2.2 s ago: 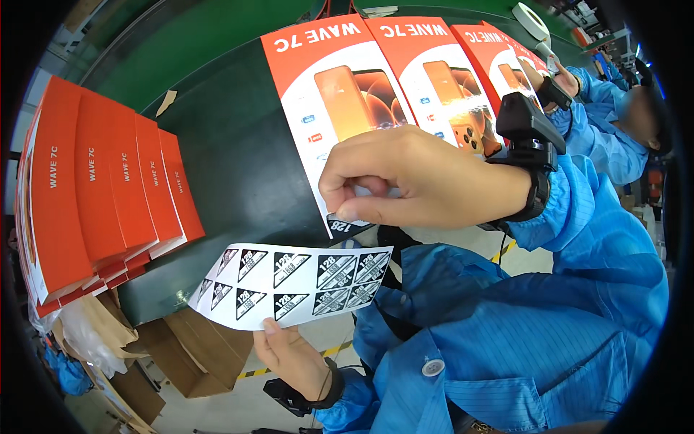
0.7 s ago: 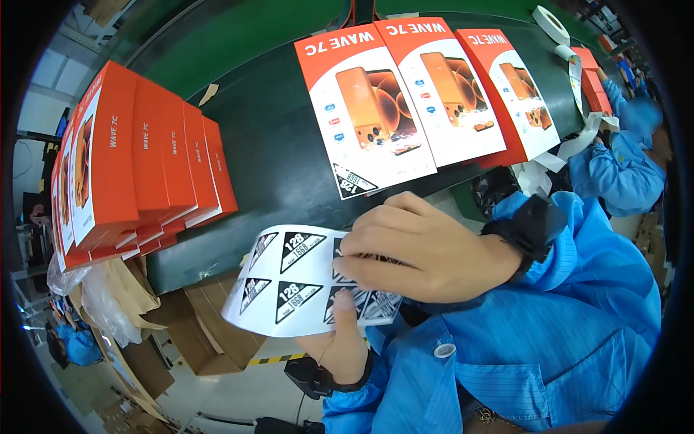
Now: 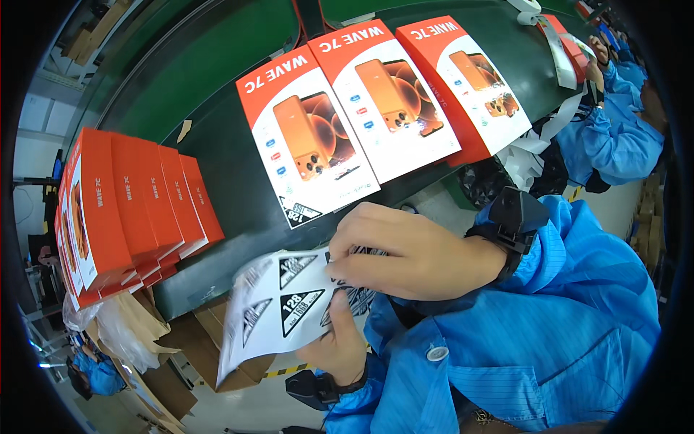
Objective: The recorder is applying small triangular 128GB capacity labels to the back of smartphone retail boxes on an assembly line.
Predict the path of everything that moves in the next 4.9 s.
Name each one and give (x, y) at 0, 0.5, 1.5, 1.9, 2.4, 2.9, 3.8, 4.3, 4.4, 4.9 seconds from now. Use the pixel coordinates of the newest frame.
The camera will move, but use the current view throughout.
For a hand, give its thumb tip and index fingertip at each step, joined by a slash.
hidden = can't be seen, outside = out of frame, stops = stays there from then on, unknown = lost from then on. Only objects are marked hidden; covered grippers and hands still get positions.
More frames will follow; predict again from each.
white sheet of triangular labels: (291, 298) (320, 267) (313, 289) (307, 279) (307, 295) (270, 298) (367, 261) (395, 267) (391, 276) (412, 267)
triangular 128GB label: (338, 267) (395, 271) (393, 178) (375, 170) (384, 168) stops
triangular 128GB label: hidden hidden hidden hidden hidden hidden hidden (503, 236) (516, 155) (477, 149)
left hand: (335, 294)/(313, 278) (327, 278)/(298, 266) (308, 303)/(283, 293) (301, 295)/(279, 284) (299, 316)/(277, 299) (309, 307)/(306, 277) (350, 272)/(362, 285) (343, 294)/(363, 305) (347, 305)/(367, 312) (372, 286)/(384, 294)
right hand: (359, 281)/(344, 264) (397, 278)/(391, 265) (388, 169)/(391, 168) (380, 175)/(370, 158) (391, 173)/(389, 152) (372, 318)/(350, 289) (398, 294)/(395, 266) (519, 238)/(512, 227) (523, 149)/(513, 143) (481, 145)/(477, 140)

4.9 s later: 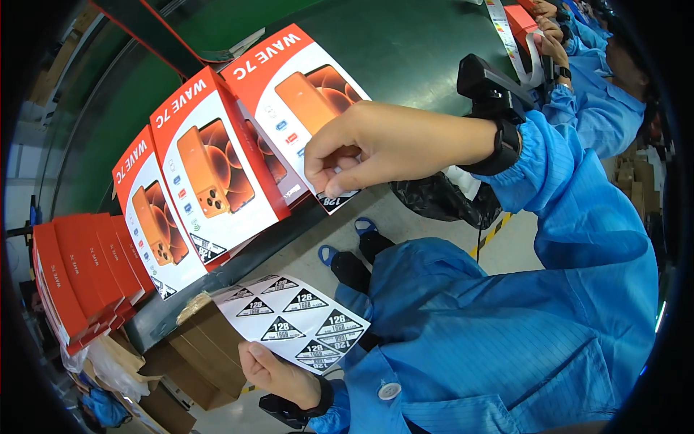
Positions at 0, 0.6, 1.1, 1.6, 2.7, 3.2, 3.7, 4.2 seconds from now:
white sheet of triangular labels: (293, 320) (295, 316) (297, 321) (159, 333) (392, 17) (394, 10) (137, 258) (209, 354)
three red-and-white phone boxes: (215, 168) (215, 168) (215, 168) (215, 168) (452, 40) (437, 46) stops
triangular 128GB label: (333, 200) (333, 199) (331, 202) (354, 199) hidden hidden hidden hidden
left hand: (246, 345)/(269, 345) (250, 341)/(274, 344) (254, 349)/(276, 349) (134, 397)/(114, 382) (359, 16)/(373, 24) outside/(354, 7) (230, 326)/(202, 306) (221, 352)/(208, 342)
right hand: (335, 195)/(332, 187) (332, 196)/(332, 188) (340, 204)/(331, 169) (346, 122)/(344, 80) (501, 44)/(485, 34) (468, 20)/(430, 20) (280, 315)/(250, 289) (249, 353)/(235, 350)

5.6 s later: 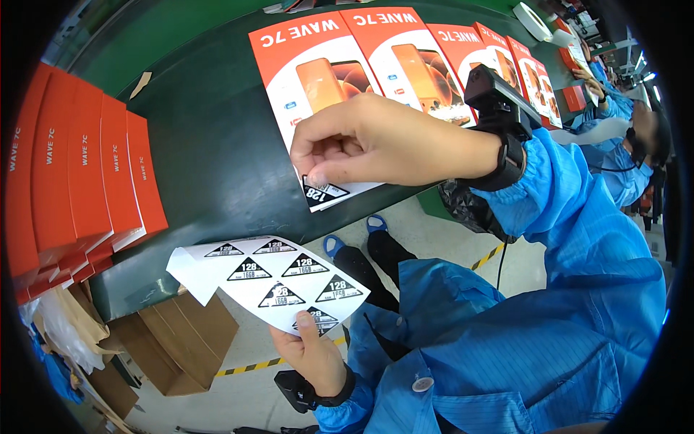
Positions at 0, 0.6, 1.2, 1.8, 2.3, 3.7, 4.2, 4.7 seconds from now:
white sheet of triangular labels: (273, 280) (271, 275) (261, 303) (269, 332) (349, 259) (340, 262) stops
triangular 128GB label: hidden hidden hidden (395, 318) (513, 253) (436, 152) stops
left hand: (297, 313)/(284, 298) (295, 311)/(282, 295) (280, 340)/(273, 294) (347, 310)/(362, 297) (334, 282)/(359, 283) (340, 286)/(351, 270) (338, 287)/(350, 272) (337, 286)/(339, 264)
right hand: (318, 187)/(319, 177) (320, 201)/(315, 166) (343, 335)/(323, 315) (401, 317)/(400, 305) (483, 251)/(477, 247) (417, 154)/(415, 146) stops

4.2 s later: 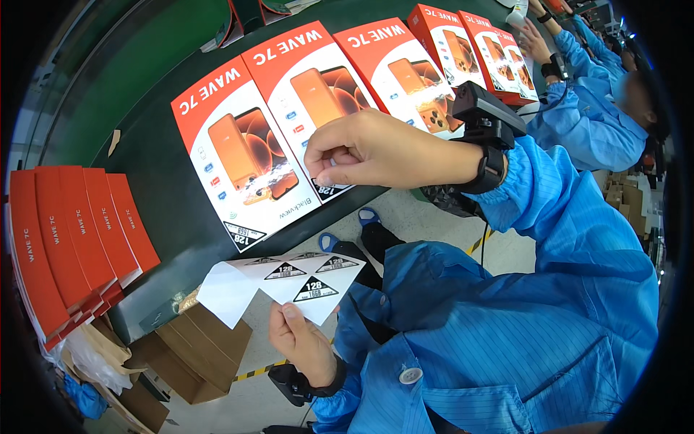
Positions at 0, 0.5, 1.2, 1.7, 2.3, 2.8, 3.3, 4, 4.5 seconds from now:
white sheet of triangular labels: (284, 282) (283, 281) (284, 279) (285, 279) (285, 283) (286, 287) (270, 304) (365, 330) (395, 304)
right hand: (324, 183)/(323, 175) (326, 184)/(325, 175) (325, 181)/(330, 177) (326, 185)/(325, 176) (333, 193)/(326, 180) (309, 158)/(317, 120) (322, 280)/(321, 259) (389, 323)/(368, 301) (430, 294)/(423, 277)

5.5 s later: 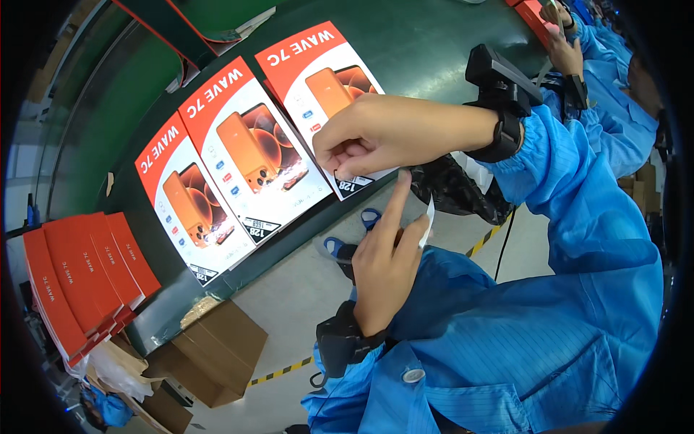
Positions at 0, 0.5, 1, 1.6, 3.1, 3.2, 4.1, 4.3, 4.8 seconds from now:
white sheet of triangular labels: (427, 222) (415, 211) (412, 210) (410, 210) (416, 124) (426, 116) (281, 315) (308, 301) (322, 265)
three red-and-white phone boxes: (252, 146) (252, 146) (252, 146) (252, 146) (453, 39) stops
triangular 128GB label: hidden hidden hidden hidden hidden hidden (233, 305) (212, 271) (231, 263)
left hand: (422, 231)/(419, 223) (416, 218)/(409, 211) (414, 219)/(409, 213) (413, 219)/(407, 213) (401, 53)/(397, 55) (400, 56)/(399, 60) (236, 304)/(257, 303) (260, 293)/(275, 293) (311, 259)/(304, 263)
right hand: (344, 178)/(342, 169) (344, 182)/(342, 173) (339, 182)/(337, 173) (343, 183)/(343, 176) (509, 47)/(492, 37) (503, 47)/(497, 33) (254, 321)/(246, 309) (205, 271)/(212, 262) (232, 259)/(224, 253)

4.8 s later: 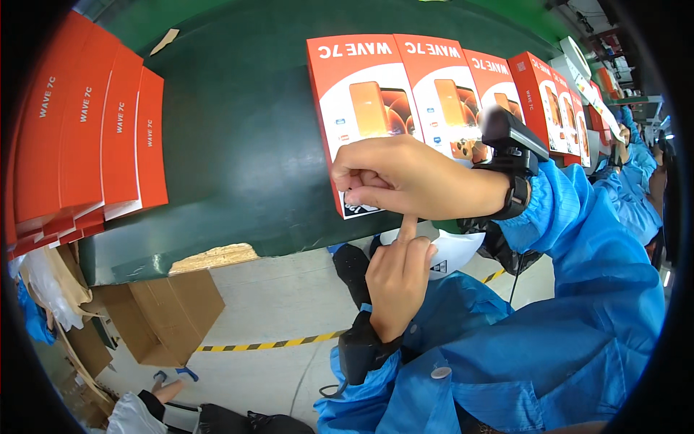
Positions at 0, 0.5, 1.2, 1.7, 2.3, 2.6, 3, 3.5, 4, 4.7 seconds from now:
white sheet of triangular labels: (447, 250) (448, 249) (399, 266) (428, 298) (435, 288) (484, 251) (482, 239) (480, 233) (480, 235) (485, 239)
triangular 128GB label: hidden hidden hidden hidden (482, 256) (457, 189) (441, 187) (433, 184) (439, 186) (437, 180)
left hand: (434, 239)/(424, 241) (431, 242)/(421, 244) (357, 273)/(358, 276) (390, 298)/(368, 284) (403, 271)/(393, 280) (466, 252)/(460, 254) (471, 236)/(465, 236) (469, 230)/(461, 230) (470, 232)/(461, 232) (474, 235)/(464, 234)
right hand: (354, 202)/(351, 190) (357, 200)/(358, 183) (382, 216)/(380, 183) (448, 312)/(438, 281) (485, 281)/(487, 270) (457, 178)/(457, 170) (440, 173)/(438, 170) (429, 178)/(425, 168) (437, 172)/(437, 169) (423, 145)/(425, 103)

